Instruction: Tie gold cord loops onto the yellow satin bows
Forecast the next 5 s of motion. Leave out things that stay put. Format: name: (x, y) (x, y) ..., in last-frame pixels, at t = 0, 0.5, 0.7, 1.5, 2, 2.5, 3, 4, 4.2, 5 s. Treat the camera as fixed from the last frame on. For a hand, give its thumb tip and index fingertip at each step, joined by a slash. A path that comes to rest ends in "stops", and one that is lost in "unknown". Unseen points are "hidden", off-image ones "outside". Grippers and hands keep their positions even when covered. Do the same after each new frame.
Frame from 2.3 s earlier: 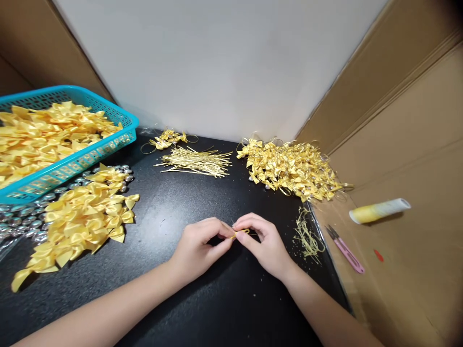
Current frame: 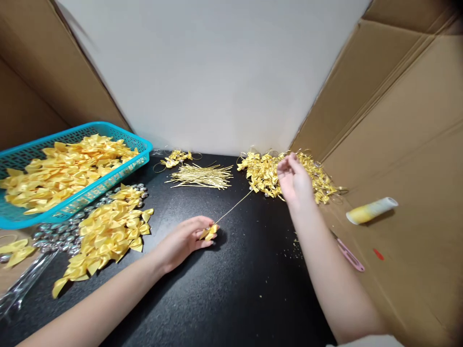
yellow satin bow with silver bell: (211, 232) (193, 221) (186, 217) (142, 188) (220, 253) (235, 254) (235, 254) (227, 257) (230, 252) (234, 275)
needle with long gold thread: (250, 194) (160, 245) (160, 242) (119, 254) (231, 233) (271, 220) (272, 216) (253, 213) (251, 211) (232, 214)
right hand: (287, 153)/(292, 156) (185, 228)/(191, 228) (196, 222)/(203, 222) (269, 209)/(271, 202) (244, 197)/(238, 194) (317, 174)/(315, 170) (307, 159)/(305, 166) (277, 153)/(272, 161) (271, 153)/(263, 156) (229, 170)/(232, 168)

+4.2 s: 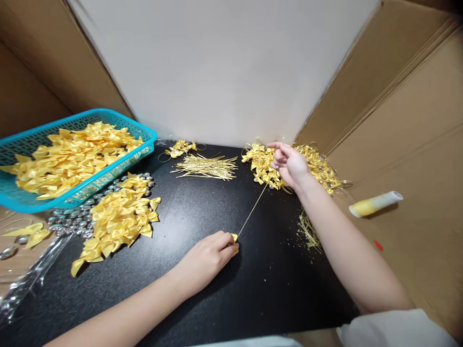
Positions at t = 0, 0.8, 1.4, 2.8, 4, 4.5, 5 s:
yellow satin bow with silver bell: (234, 240) (239, 262) (233, 261) stops
needle with long gold thread: (258, 201) (236, 205) (237, 212) stops
short gold cord: hidden hidden hidden (212, 208) (229, 226) (229, 232) (227, 235)
left hand: (236, 250)/(235, 255) (235, 269)/(241, 264) (234, 259)/(237, 256) (204, 210)/(202, 203) (225, 223)/(220, 225) (228, 229)/(224, 231) (228, 229)/(224, 231)
right hand: (277, 145)/(270, 148) (233, 162)/(236, 159) (214, 173)/(212, 177) (220, 207)/(224, 208) (234, 227)/(241, 229) (237, 227)/(241, 231) (237, 231)/(240, 234)

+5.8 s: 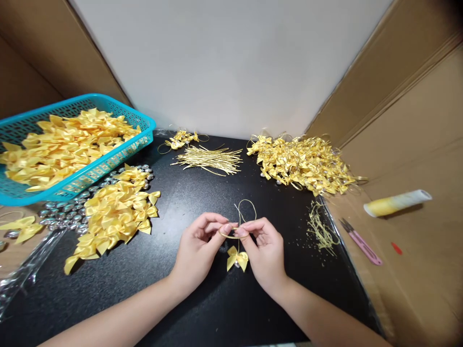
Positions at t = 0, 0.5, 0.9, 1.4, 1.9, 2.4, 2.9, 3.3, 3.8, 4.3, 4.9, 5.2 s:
short gold cord: (230, 236) (231, 243) (238, 245) (234, 244) (234, 246) (233, 251) (233, 248) (233, 247) (236, 247) (244, 278) (243, 273) (246, 272)
left hand: (231, 227)/(225, 225) (233, 232)/(226, 226) (232, 233)/(233, 235) (233, 231)/(235, 237) (233, 232)/(235, 235) (234, 232)/(235, 237) (233, 231)/(234, 236) (233, 232)/(234, 236) (234, 232)/(235, 238) (233, 258)/(233, 253) (235, 260)/(235, 260) (237, 251)/(236, 257)
right hand: (240, 230)/(243, 233) (238, 235)/(233, 240) (242, 232)/(240, 241) (243, 233)/(237, 240) (243, 232)/(236, 237) (243, 235)/(236, 235) (244, 234)/(241, 238) (243, 234)/(240, 238) (241, 233)/(240, 239) (249, 261)/(247, 268) (251, 259)/(246, 265) (251, 255)/(247, 260)

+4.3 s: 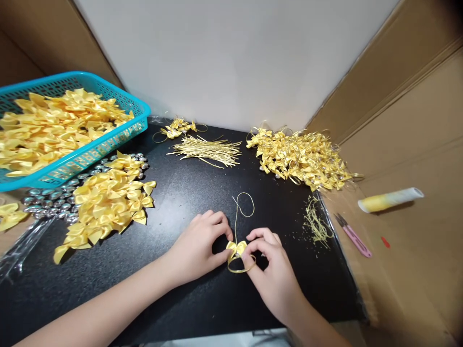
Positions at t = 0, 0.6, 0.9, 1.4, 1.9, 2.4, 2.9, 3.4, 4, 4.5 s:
yellow satin bow with silver bell: (237, 250) (236, 250) (240, 242) (238, 238) (239, 237) (241, 235) (241, 235) (241, 236) (238, 238) (235, 239)
short gold cord: (241, 268) (239, 264) (243, 263) (243, 255) (243, 252) (245, 254) (245, 253) (243, 252) (232, 240) (230, 239)
left hand: (230, 249)/(230, 244) (232, 251)/(232, 251) (235, 242)/(233, 249) (242, 246)/(238, 244) (241, 242)/(239, 246) (234, 242)/(238, 244) (237, 243)/(238, 228) (240, 240)/(240, 246) (239, 243)/(234, 254) (238, 242)/(229, 253)
right hand: (246, 252)/(244, 259) (247, 250)/(242, 256) (248, 247)/(245, 251) (247, 240)/(245, 248) (248, 238)/(245, 247) (249, 238)/(246, 246) (250, 237)/(247, 245) (249, 237)/(246, 246) (241, 237)/(236, 237) (239, 232)/(239, 242)

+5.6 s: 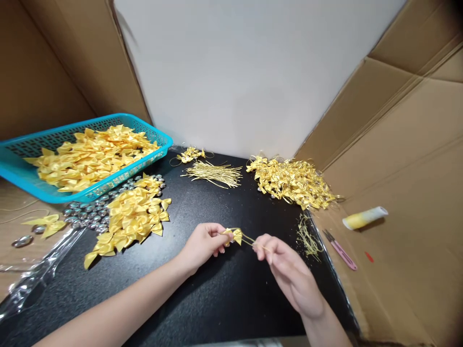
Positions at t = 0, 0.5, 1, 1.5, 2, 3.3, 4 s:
yellow satin bow with silver bell: (233, 235) (233, 222) (241, 208) (230, 191) (221, 185) (244, 243) (240, 250)
needle with long gold thread: (248, 240) (284, 239) (279, 248) (267, 223) (244, 225) hidden (260, 230)
short gold cord: (225, 232) (222, 222) (235, 203) (222, 186) hidden (232, 236) (230, 242)
left hand: (235, 236)/(228, 243) (235, 221)/(232, 224) (245, 209)/(238, 212) (229, 195)/(223, 194) (221, 189)/(214, 190) (247, 244)/(238, 247) (244, 251)/(237, 255)
right hand: (273, 254)/(272, 269) (347, 259)/(340, 267) (338, 262)/(338, 276) (306, 247)/(303, 250) (298, 244)/(295, 240) (252, 219)/(241, 224) (287, 191)/(285, 193)

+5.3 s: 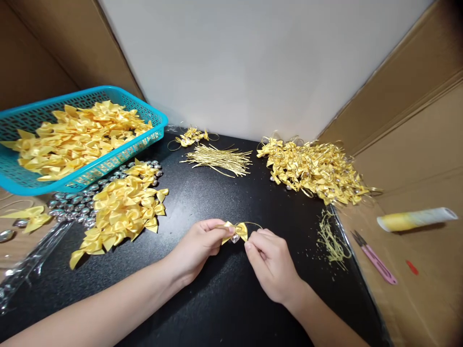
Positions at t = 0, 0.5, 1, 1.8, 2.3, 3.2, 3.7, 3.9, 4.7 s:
yellow satin bow with silver bell: (235, 231) (236, 232) (235, 234) (237, 237) (237, 238) (238, 240) stops
needle with long gold thread: (255, 226) (254, 224) (255, 225) (249, 231) (248, 233) (248, 234) (245, 231) stops
short gold cord: (224, 227) (223, 226) (224, 236) (231, 260) (232, 262) (233, 262) (222, 242) (222, 242) (225, 233)
left hand: (240, 231)/(226, 239) (238, 233)/(229, 240) (238, 234)/(233, 240) (237, 242)/(237, 249) (238, 243)/(240, 248) (239, 244)/(240, 251) (241, 238)/(230, 248) (240, 238)/(229, 247) (239, 243)/(220, 248)
right hand: (248, 243)/(262, 262) (249, 242)/(263, 262) (251, 244)/(266, 265) (254, 250)/(270, 271) (255, 252)/(272, 273) (253, 251)/(265, 271) (250, 246)/(259, 264) stops

